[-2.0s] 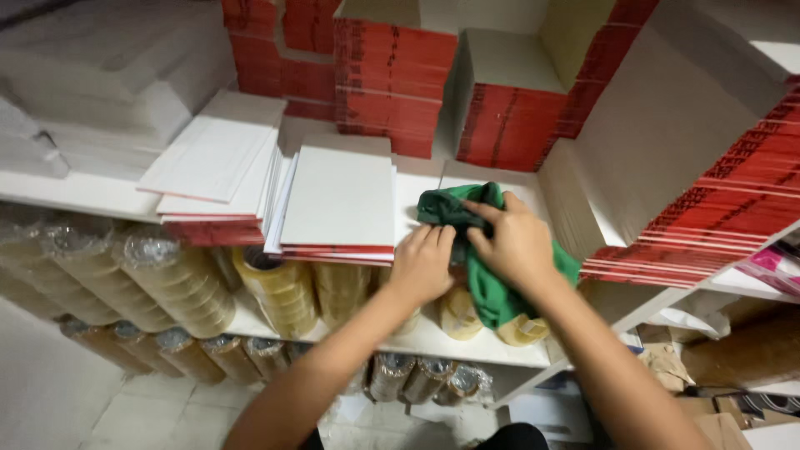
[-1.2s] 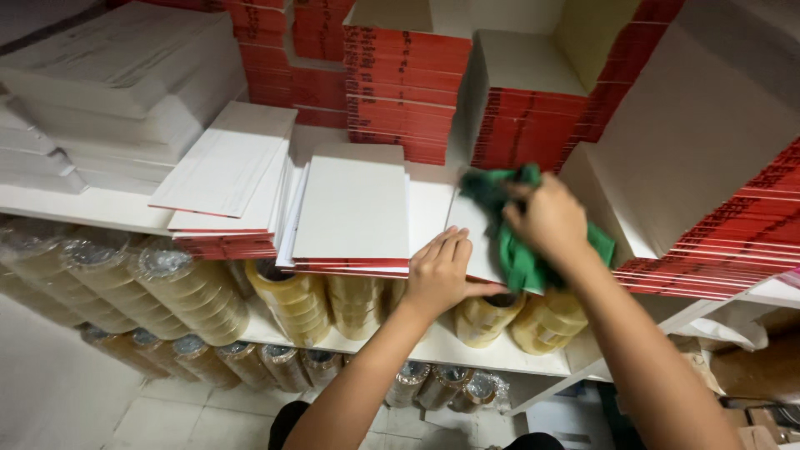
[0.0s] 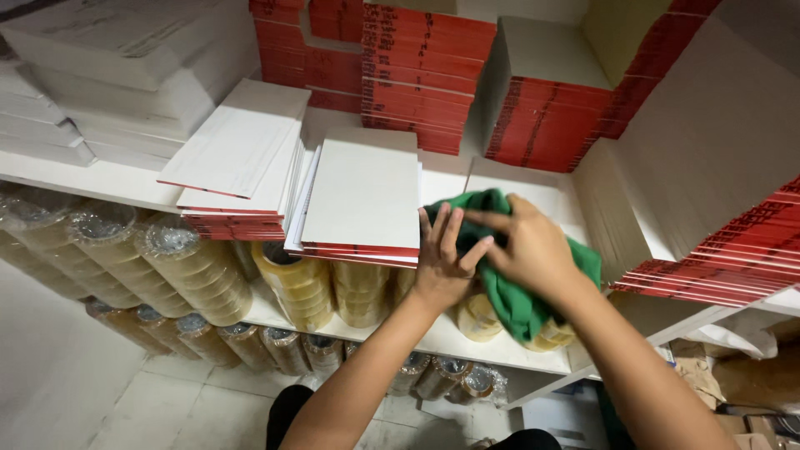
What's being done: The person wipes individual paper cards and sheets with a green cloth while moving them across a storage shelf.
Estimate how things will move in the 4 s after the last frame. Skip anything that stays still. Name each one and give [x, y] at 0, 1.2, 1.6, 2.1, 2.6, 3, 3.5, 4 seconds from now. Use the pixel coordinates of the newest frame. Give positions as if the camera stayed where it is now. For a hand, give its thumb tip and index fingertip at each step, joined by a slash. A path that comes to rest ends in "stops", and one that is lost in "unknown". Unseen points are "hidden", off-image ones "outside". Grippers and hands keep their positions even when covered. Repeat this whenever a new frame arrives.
green cloth: [512, 259] [537, 245] [624, 263] [491, 224] [528, 208] [521, 195] [476, 224] [544, 205]
thin white booklet with red spine: [512, 215] [496, 221] [519, 220] [522, 206] [487, 203] [479, 205] [526, 206] [496, 200]
left hand: [510, 264]/[499, 235] [518, 285]/[493, 238] [478, 234]/[507, 208] [471, 204]/[467, 204] [457, 215]/[453, 206] [461, 201]/[447, 205] [462, 190]/[438, 198] [467, 218]/[455, 198]
right hand: [485, 249]/[469, 224] [524, 228]/[521, 202] [645, 256]/[641, 203] [485, 208]/[477, 174] [521, 189]/[522, 170] [513, 183]/[521, 163] [472, 206]/[463, 182] [547, 185]/[557, 166]

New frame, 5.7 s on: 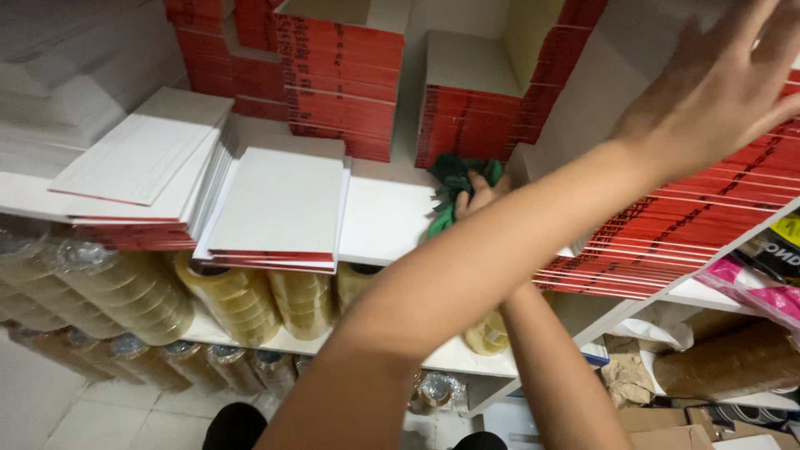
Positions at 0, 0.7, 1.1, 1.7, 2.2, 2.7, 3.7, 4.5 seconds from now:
green cloth: [458, 194] [464, 215] [469, 223] [455, 207] [439, 239] [424, 239] [468, 221] [416, 206]
thin white booklet with red spine: [279, 200] [273, 209] [344, 220] [404, 229] [413, 215] [409, 210] [405, 223] [387, 212]
left hand: outside [307, 287]/[286, 232] [365, 274]/[384, 255] [432, 284]/[419, 247] [408, 250]/[398, 260] [399, 245]/[399, 247] [404, 255]/[408, 229] [372, 195]/[363, 193]
right hand: [462, 203]/[472, 176] [464, 199]/[471, 180] [468, 206]/[462, 188] [445, 191]/[441, 172] [426, 233]/[406, 207] [412, 238]/[390, 212] [471, 213]/[467, 183] [428, 209]/[416, 171]

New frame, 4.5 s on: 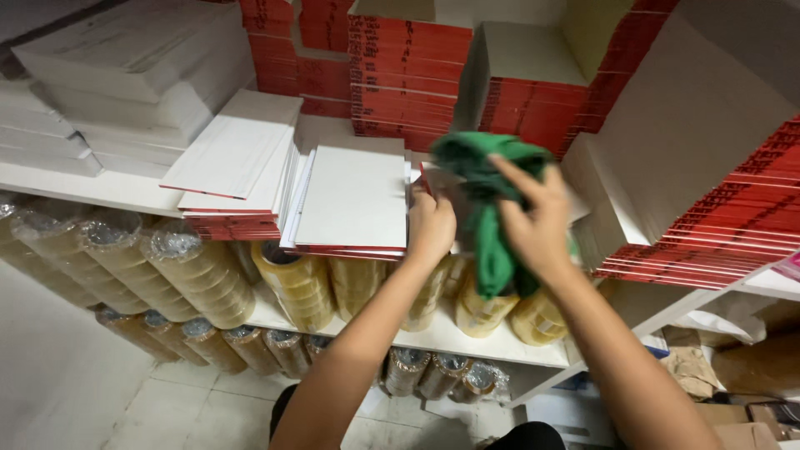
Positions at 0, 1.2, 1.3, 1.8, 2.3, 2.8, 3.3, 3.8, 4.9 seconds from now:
green cloth: [492, 200] [527, 208] [491, 226] [519, 195] [536, 209] [532, 218] [525, 168] [524, 177] [527, 213]
thin white booklet with red spine: [456, 206] [469, 204] [477, 201] [469, 199] [483, 199] hidden hidden hidden hidden
left hand: [442, 189]/[429, 188] [442, 190]/[424, 186] [441, 177]/[426, 183] [458, 209]/[427, 188] [444, 216]/[430, 180] [617, 33]/outside outside outside [377, 262]/[371, 239]
right hand: [503, 203]/[495, 165] [527, 195]/[526, 175] [493, 214]/[485, 190] [516, 180]/[521, 163] [543, 194]/[549, 173] [536, 195]/[538, 178] [506, 197]/[505, 177] [526, 199]/[538, 170] [532, 200]/[535, 179]

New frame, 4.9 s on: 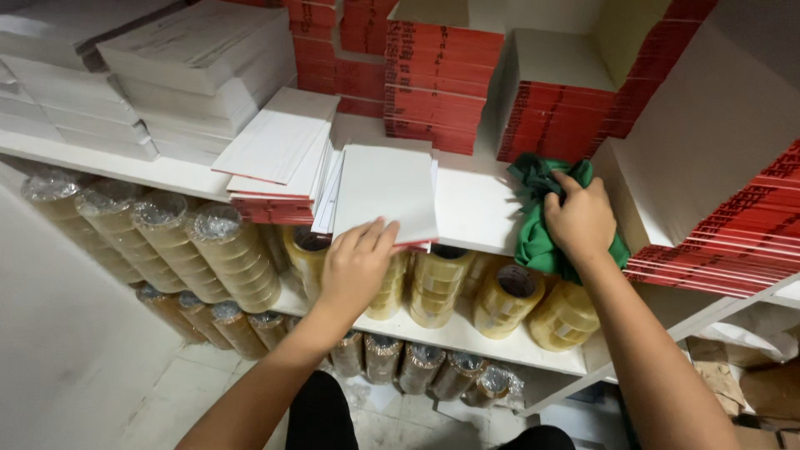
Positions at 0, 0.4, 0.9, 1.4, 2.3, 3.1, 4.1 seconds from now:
green cloth: [548, 215] [555, 214] [527, 196] [524, 201] [514, 233] [527, 263] [541, 222]
thin white booklet with red spine: [385, 193] [489, 209] [483, 215] [488, 215] [492, 198] [491, 201] [489, 216]
left hand: [401, 254]/[397, 232] [512, 262]/[512, 243] [509, 242]/[510, 237] [499, 241]/[507, 237] [500, 256]/[497, 260] [473, 247]/[501, 226] [473, 194]/[453, 187]
right hand: [553, 202]/[557, 182] [561, 204]/[563, 182] [543, 193]/[514, 161] [515, 188]/[500, 168] [510, 234]/[481, 209] [516, 265]/[493, 242] [554, 217]/[541, 178]

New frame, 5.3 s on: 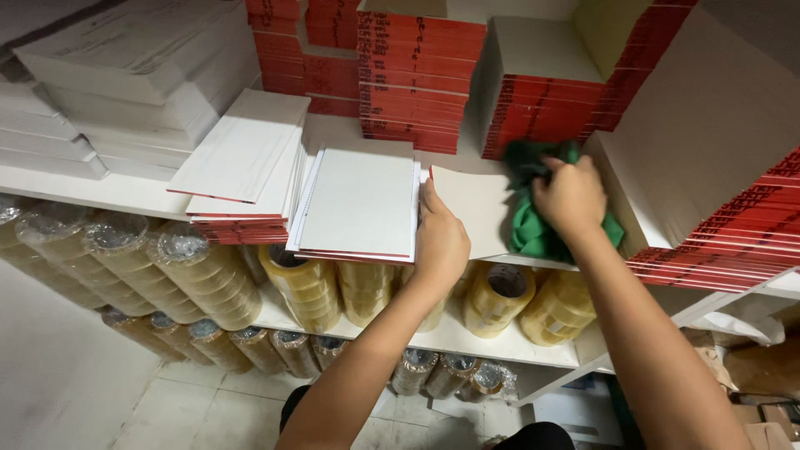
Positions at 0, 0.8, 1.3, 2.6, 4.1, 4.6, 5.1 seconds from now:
green cloth: [545, 205] [538, 206] [570, 187] [508, 199] [539, 214] [526, 173] [525, 179]
thin white booklet with red spine: [480, 210] [479, 192] [480, 196] [485, 216] hidden hidden hidden
left hand: [453, 229]/[425, 188] [434, 197]/[432, 142] [483, 221]/[521, 215] [509, 267]/[510, 255] [531, 19]/[529, 16] unknown
right hand: [536, 189]/[545, 168] [542, 190]/[547, 171] [594, 194]/[602, 158] [492, 183]/[479, 161] [553, 205]/[544, 170] [545, 202]/[539, 176] [542, 199]/[534, 166]

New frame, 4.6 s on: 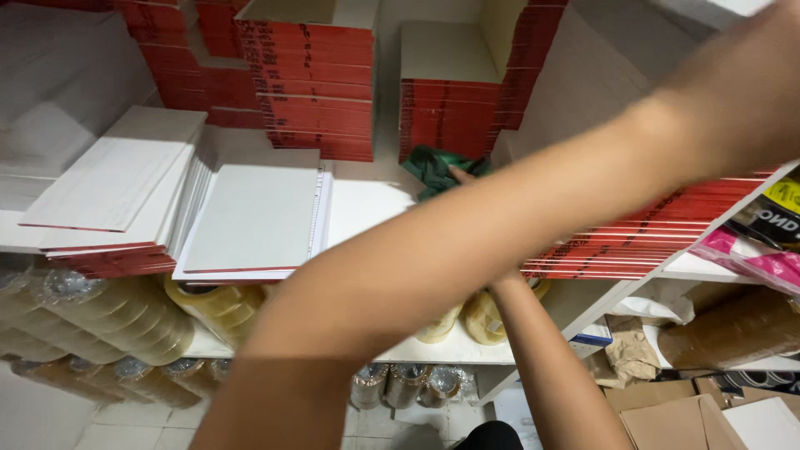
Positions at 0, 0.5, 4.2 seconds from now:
green cloth: [440, 172] [439, 178] [437, 210]
thin white booklet with red spine: [255, 211] [255, 211] [256, 229]
right hand: [461, 199]/[455, 174] [457, 197]/[448, 164] [553, 75]/[539, 64]

